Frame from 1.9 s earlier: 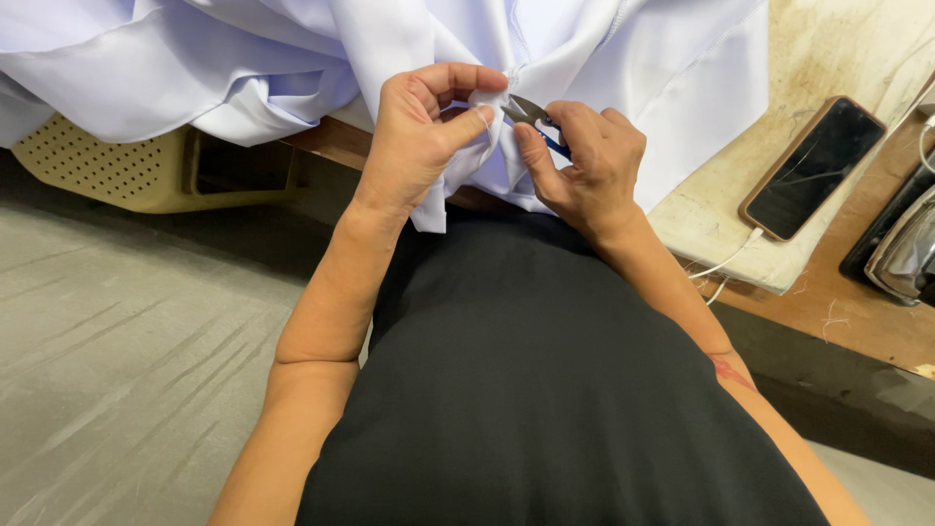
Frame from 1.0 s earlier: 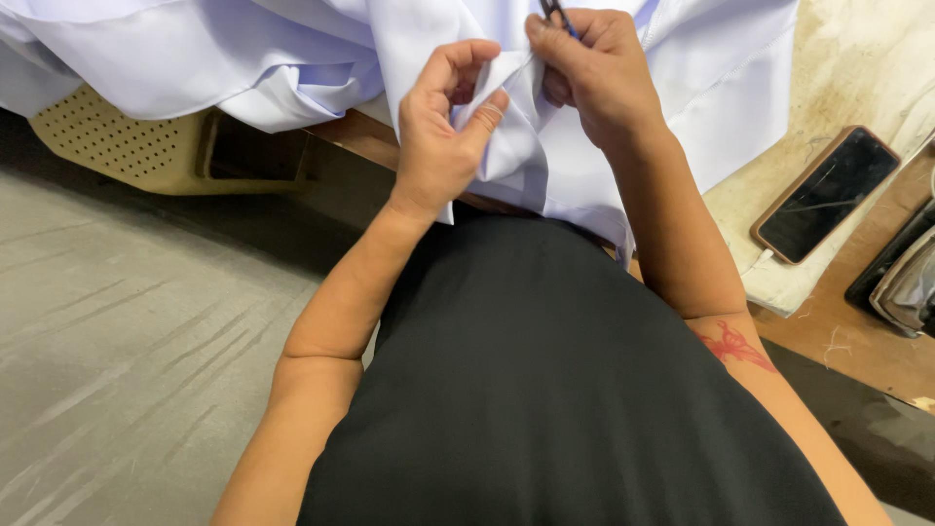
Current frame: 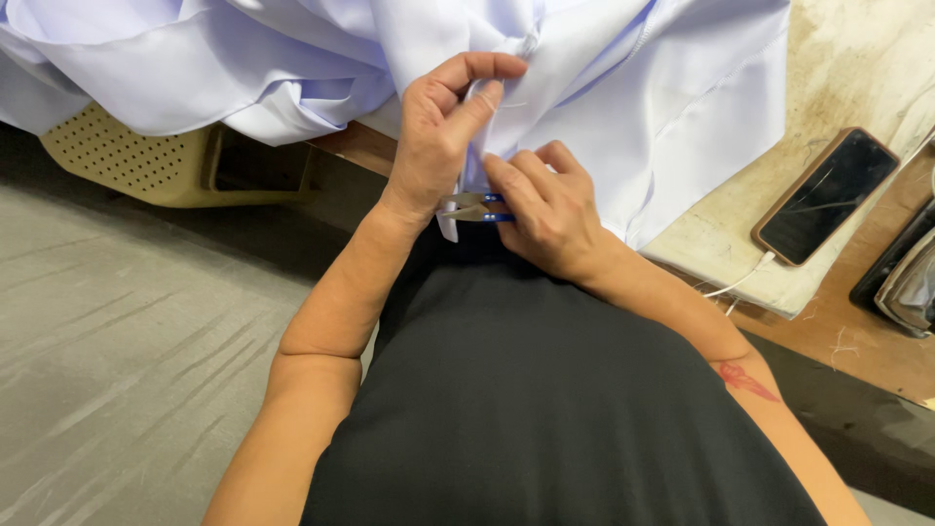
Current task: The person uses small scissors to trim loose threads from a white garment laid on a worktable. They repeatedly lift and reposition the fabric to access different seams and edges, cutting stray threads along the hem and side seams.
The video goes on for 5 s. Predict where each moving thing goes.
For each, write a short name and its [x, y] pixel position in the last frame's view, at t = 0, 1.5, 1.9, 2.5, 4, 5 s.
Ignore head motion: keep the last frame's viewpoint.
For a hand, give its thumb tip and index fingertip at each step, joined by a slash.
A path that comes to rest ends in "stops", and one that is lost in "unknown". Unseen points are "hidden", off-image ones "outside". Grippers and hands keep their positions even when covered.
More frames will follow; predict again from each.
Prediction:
blue-handled thread snips: [479, 207] outside outside outside outside outside
white garment: [584, 95] [613, 87] [631, 22] outside outside outside
left hand: [495, 93]/[515, 68] [564, 10]/[586, 1] outside outside outside outside
right hand: [499, 194]/[483, 156] outside outside outside outside outside

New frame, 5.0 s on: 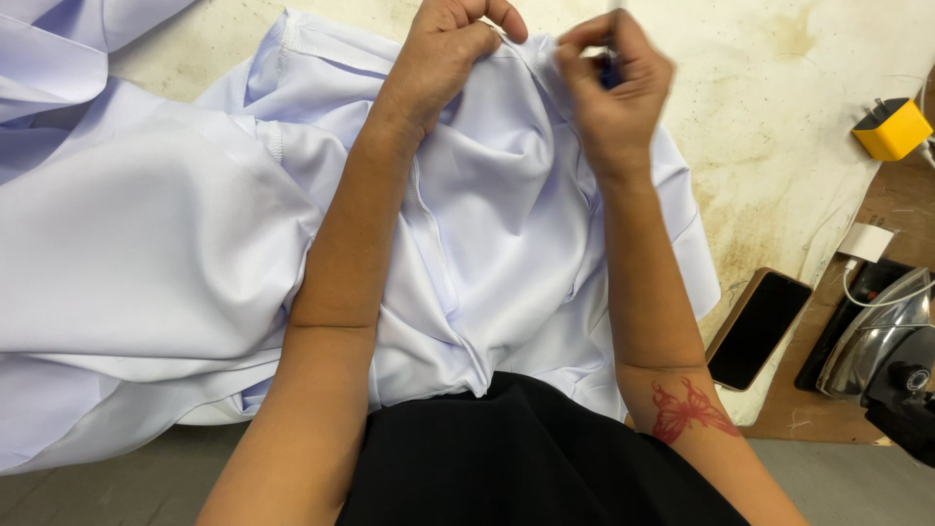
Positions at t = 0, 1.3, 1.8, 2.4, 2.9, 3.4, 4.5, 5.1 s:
blue-handled thread snips: [612, 56] [800, 271] [626, 330] [571, 364] [769, 406] [835, 417] [688, 391] [603, 382]
white garment: [504, 219] [560, 291] [549, 307] [539, 324] [548, 307] [567, 333] [512, 353] [505, 353]
left hand: [492, 48]/[514, 44] [408, 281]/[430, 258] unknown
right hand: [559, 53]/[568, 50] [746, 260]/[763, 277] [612, 329]/[632, 315] [570, 354]/[560, 328] [749, 377]/[744, 374] [787, 392]/[783, 407] [707, 399]/[692, 390] [586, 382]/[587, 375]

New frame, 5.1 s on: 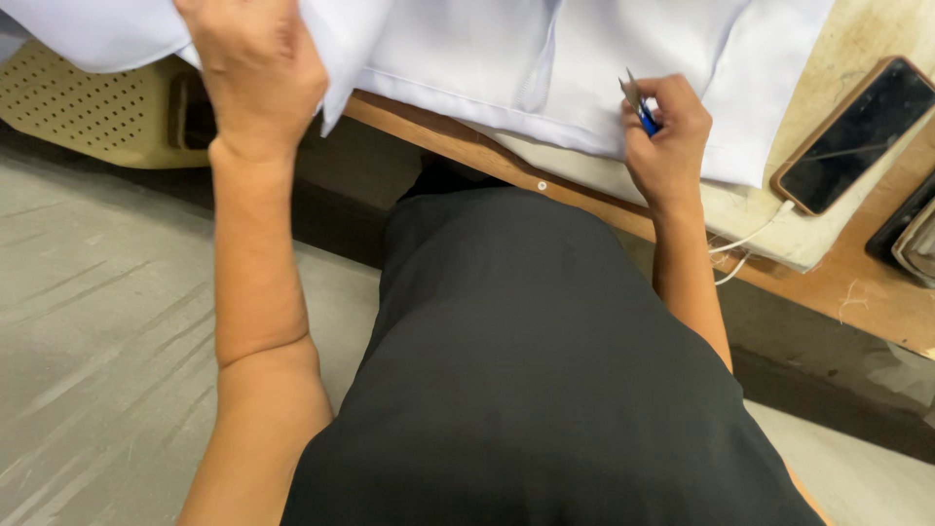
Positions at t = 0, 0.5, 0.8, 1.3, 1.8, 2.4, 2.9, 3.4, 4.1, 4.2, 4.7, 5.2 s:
blue-handled thread snips: [640, 107] [504, 128] [535, 109] [840, 10] [879, 53] hidden hidden outside [458, 135] [435, 94] [384, 124] [431, 108]
white garment: [541, 66] [562, 54] [623, 54] [651, 88] [669, 95] [751, 90] [716, 67] [695, 62] outside outside outside outside
pile of white garments: [95, 29] [95, 29] [95, 29] outside outside outside [257, 23] [287, 43] [167, 48] stops
left hand: [286, 16]/[306, 16] outside [434, 64]/[474, 2] [354, 30]/outside outside [771, 67]/outside outside [528, 36]/outside [357, 127]/[324, 89] [351, 136]/[320, 89] [241, 73]/[216, 56] outside
right hand: [620, 109]/[625, 96] [496, 145]/[496, 103] [495, 130]/[512, 77] outside [850, 58]/[835, 45] [908, 13]/[889, 3] outside outside [440, 125]/[453, 66] [408, 108]/[429, 18] [398, 122]/[365, 68] [420, 104]/[417, 66]

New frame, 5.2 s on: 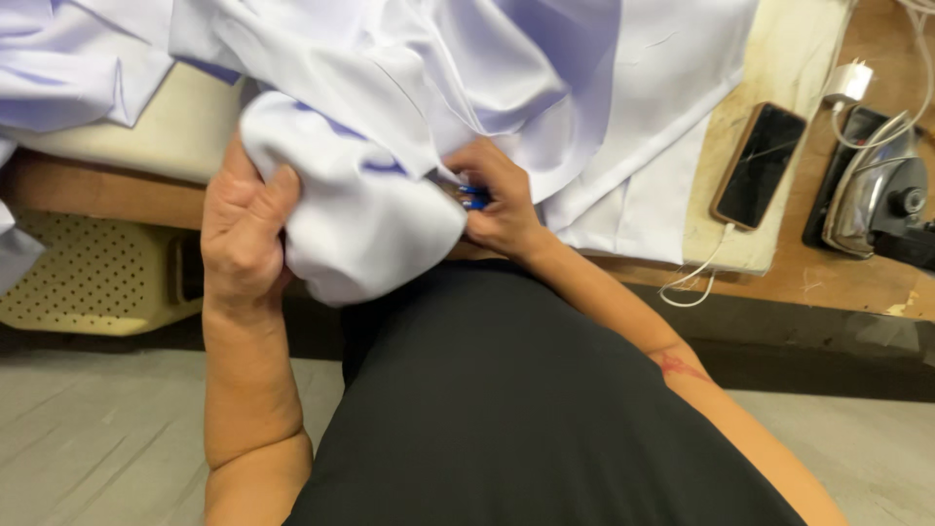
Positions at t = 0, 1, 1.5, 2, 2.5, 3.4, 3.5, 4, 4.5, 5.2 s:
blue-handled thread snips: [467, 194] [605, 130] [668, 84] [643, 108] [666, 94] [656, 141] [654, 146] [646, 146] [648, 147] [665, 150]
white garment: [511, 110] [693, 110] [731, 97] [729, 90] [754, 87] [677, 97] [676, 98] [684, 100] [684, 98] [710, 93]
left hand: [304, 166]/[322, 122] [527, 71]/[473, 49] [573, 120]/[578, 107] [528, 121]/[556, 114] [581, 120]/[625, 124] [489, 92]/[517, 80] [498, 92]/[523, 80] [509, 96]/[540, 87] [512, 98]/[540, 88] [520, 104]/[551, 93]
right hand: [455, 193]/[449, 163] [571, 141]/[578, 142] [653, 70]/[642, 77] [636, 88]/[620, 91] [641, 98]/[638, 115] [670, 139]/[659, 148] [655, 144]/[645, 158] [636, 141]/[633, 156] [636, 142]/[636, 160] [621, 158]/[640, 133]

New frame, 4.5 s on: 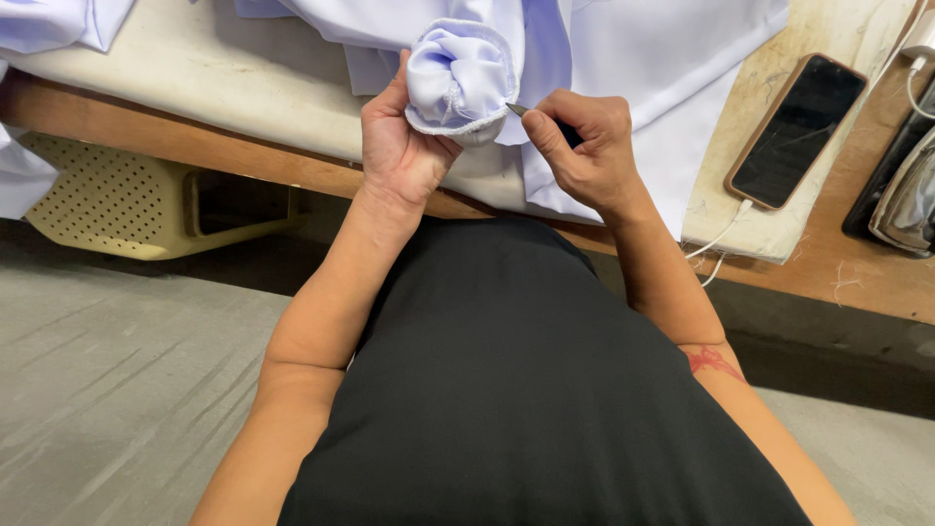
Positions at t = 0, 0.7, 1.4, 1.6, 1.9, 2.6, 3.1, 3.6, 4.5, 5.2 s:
blue-handled thread snips: [544, 123] [545, 128] [791, 132] [597, 122] [587, 140] [580, 142] [579, 122] [594, 91] [565, 136] [703, 128]
white garment: [584, 66] [584, 59] [584, 69] [592, 58] [593, 72] [592, 59] [595, 50] [589, 42] [599, 40] [592, 44]
left hand: [402, 56]/[440, 46] [402, 63]/[449, 52] [457, 59]/[478, 45] [457, 59]/[481, 46] [462, 66]/[475, 50] [463, 72]/[473, 50] [521, 137]/[458, 31] [514, 102]/[448, 42] [506, 135]/[526, 59] [542, 125]/[567, 64]
right hand: [523, 116]/[536, 138] [492, 132]/[517, 104] [743, 136]/[694, 147] [569, 132]/[586, 114] [562, 131]/[579, 142] [545, 136]/[575, 121] [551, 99]/[557, 109] [555, 95]/[555, 115] [517, 101]/[536, 94] [649, 136]/[625, 133]

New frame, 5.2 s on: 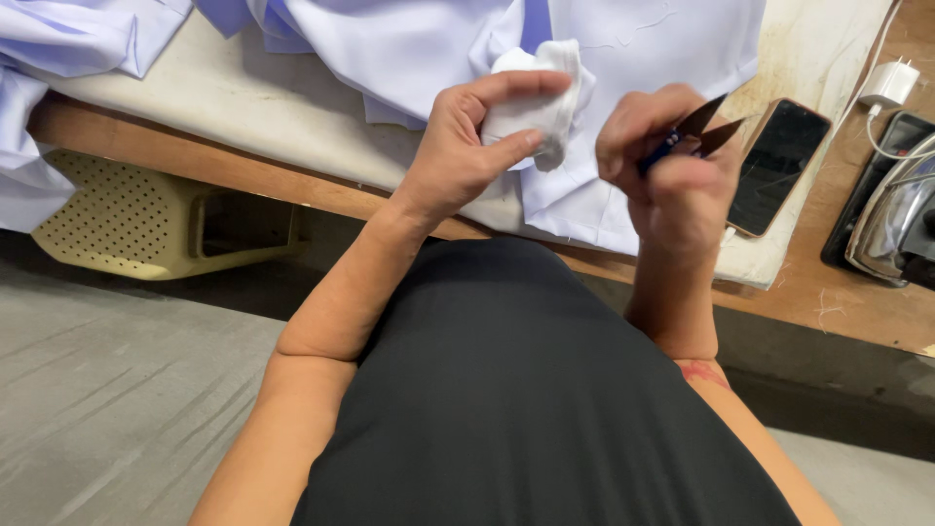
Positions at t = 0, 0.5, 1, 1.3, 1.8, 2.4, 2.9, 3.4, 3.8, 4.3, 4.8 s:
blue-handled thread snips: [684, 137] [587, 152] [593, 147] [594, 142] [592, 152] [587, 143] [587, 108] [621, 60] [577, 115] [597, 97] [587, 133]
white garment: [584, 66] [585, 79] [589, 81] [588, 82] [587, 83] [586, 82] [584, 50] [565, 74] [574, 65] [560, 70] [576, 83]
left hand: [540, 138]/[562, 84] [546, 126]/[548, 54] [553, 127]/[544, 50] [562, 132]/[550, 56] [548, 123]/[537, 48] [545, 120]/[535, 42] [566, 152]/[538, 90] [525, 113]/[529, 98] [515, 100]/[522, 91] [519, 114]/[525, 84] [537, 125]/[541, 73]
right hand: [636, 144]/[615, 144] [559, 143]/[581, 145] [567, 132]/[584, 143] [569, 128]/[584, 140] [563, 139]/[586, 142] [562, 132]/[584, 140] [536, 103]/[562, 114] [619, 86]/[589, 88] [545, 105]/[565, 104] [567, 75]/[574, 99] [590, 122]/[584, 134]

